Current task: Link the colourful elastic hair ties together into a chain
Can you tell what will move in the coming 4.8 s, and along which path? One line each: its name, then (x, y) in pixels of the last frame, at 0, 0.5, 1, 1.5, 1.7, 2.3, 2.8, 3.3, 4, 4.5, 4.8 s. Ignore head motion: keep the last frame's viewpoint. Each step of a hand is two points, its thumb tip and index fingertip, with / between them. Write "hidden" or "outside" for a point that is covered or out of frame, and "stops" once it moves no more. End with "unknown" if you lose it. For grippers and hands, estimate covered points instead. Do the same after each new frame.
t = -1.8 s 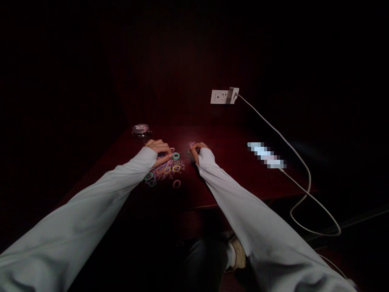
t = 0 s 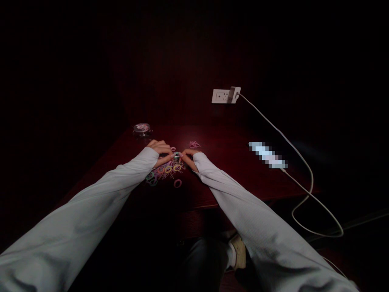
thin pink hair tie: (177, 153) (178, 153) (181, 147) (176, 152) (176, 152) (176, 153) (177, 153) (177, 153) (179, 147) (197, 144) (194, 144)
left hand: (174, 154)/(172, 160) (174, 155)/(170, 161) (170, 148)/(165, 157) (173, 153)/(169, 159) (173, 153)/(170, 159) (174, 153)/(171, 160) (175, 155)/(173, 157) (174, 154)/(172, 158) (171, 148)/(168, 153) stops
right hand: (175, 153)/(179, 161) (175, 152)/(180, 161) (188, 138)/(189, 150) (176, 148)/(179, 160) (177, 148)/(178, 161) (174, 153)/(177, 161) (174, 153)/(177, 161) (174, 153)/(178, 161) (180, 143)/(184, 154) (197, 141)/(196, 148) (198, 143)/(198, 144)

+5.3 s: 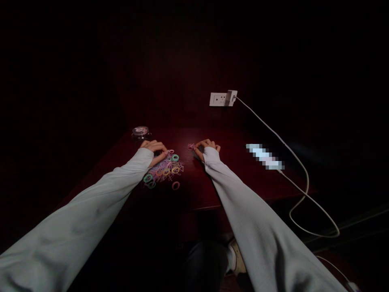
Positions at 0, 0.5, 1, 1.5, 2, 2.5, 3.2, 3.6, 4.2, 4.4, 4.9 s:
left hand: (168, 152)/(166, 156) (169, 152)/(169, 155) (163, 145)/(163, 149) (152, 133)/(156, 144) (148, 127)/(158, 139) (154, 132)/(160, 141) (163, 140)/(167, 148) (163, 157)/(169, 153) (160, 168)/(170, 158) (160, 166)/(169, 159) (157, 155)/(168, 150)
right hand: (193, 148)/(194, 148) (178, 169)/(179, 158) (176, 162)/(178, 161) (168, 157)/(170, 155) (157, 177)/(153, 161) (164, 160)/(163, 158) (163, 162)/(160, 158) (158, 164)/(159, 158) (158, 173)/(157, 172) (159, 175)/(158, 171) (156, 172)/(158, 171)

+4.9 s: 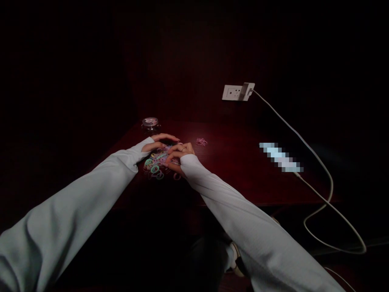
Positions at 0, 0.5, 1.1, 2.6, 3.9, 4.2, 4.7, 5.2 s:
left hand: (165, 146)/(177, 142) (177, 142)/(179, 148) (178, 140)/(174, 148) (180, 140)/(174, 148) stops
right hand: (163, 163)/(165, 162) (177, 141)/(177, 144) (190, 130)/(183, 139) (177, 139)/(178, 151) (180, 143)/(181, 153) (184, 138)/(181, 149) stops

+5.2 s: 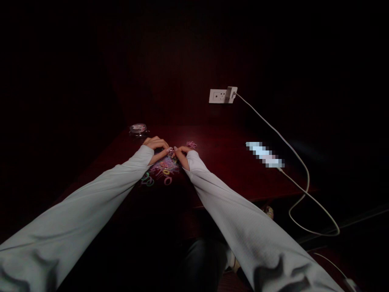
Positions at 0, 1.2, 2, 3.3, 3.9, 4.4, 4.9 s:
thin pink hair tie: (172, 149) (173, 149) (174, 144) (177, 145) (177, 153) (200, 142) (194, 143)
left hand: (170, 148)/(167, 155) (169, 143)/(166, 151) (168, 142)/(166, 151) (170, 145)/(166, 152) (171, 151)/(167, 158) (158, 141)/(159, 145) (163, 144)/(167, 144)
right hand: (171, 144)/(172, 157) (176, 145)/(178, 156) (183, 142)/(184, 154) (186, 144)/(184, 153) (180, 145)/(180, 154) (202, 139)/(202, 143) (194, 141)/(194, 142)

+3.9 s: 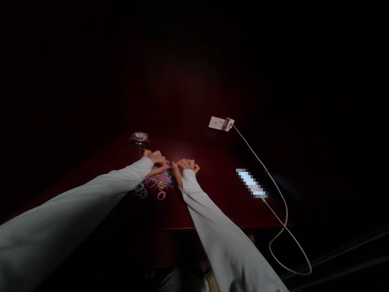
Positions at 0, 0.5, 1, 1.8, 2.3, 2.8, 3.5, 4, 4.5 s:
thin pink hair tie: (171, 165) (194, 159) (188, 159) hidden hidden hidden hidden hidden hidden
left hand: (167, 163)/(161, 169) (156, 151)/(155, 155) (159, 155)/(163, 155) (152, 180)/(162, 165) (157, 166)/(158, 165) (158, 157)/(160, 158) (158, 162)/(162, 160) (157, 178)/(161, 170) (160, 174)/(158, 172)
right hand: (175, 159)/(173, 168) (196, 157)/(195, 161) (188, 157)/(188, 157) (163, 177)/(159, 169) (166, 167)/(167, 164) (167, 166)/(168, 165) (171, 168)/(167, 165) (167, 176)/(163, 173) (168, 173)/(164, 171)

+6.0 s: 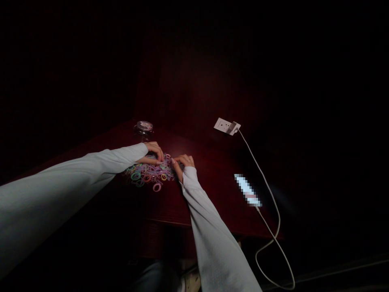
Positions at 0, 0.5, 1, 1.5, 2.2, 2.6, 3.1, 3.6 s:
small thin hair tie: (171, 160) (176, 160) (173, 152) (179, 157) (181, 170) (176, 172) (185, 174) (183, 174)
left hand: (163, 164)/(158, 164) (161, 146)/(162, 143) (155, 182)/(151, 154) (157, 165)/(158, 152) (160, 168)/(165, 160) (170, 170)/(174, 169) (179, 174)/(183, 174) (177, 170)/(178, 172)
right hand: (170, 159)/(169, 163) (173, 158)/(170, 162) (173, 152)/(169, 156) (180, 154)/(175, 159) (181, 171)/(177, 173) (175, 171)/(172, 178) (183, 168)/(184, 180) (182, 166)/(183, 180)

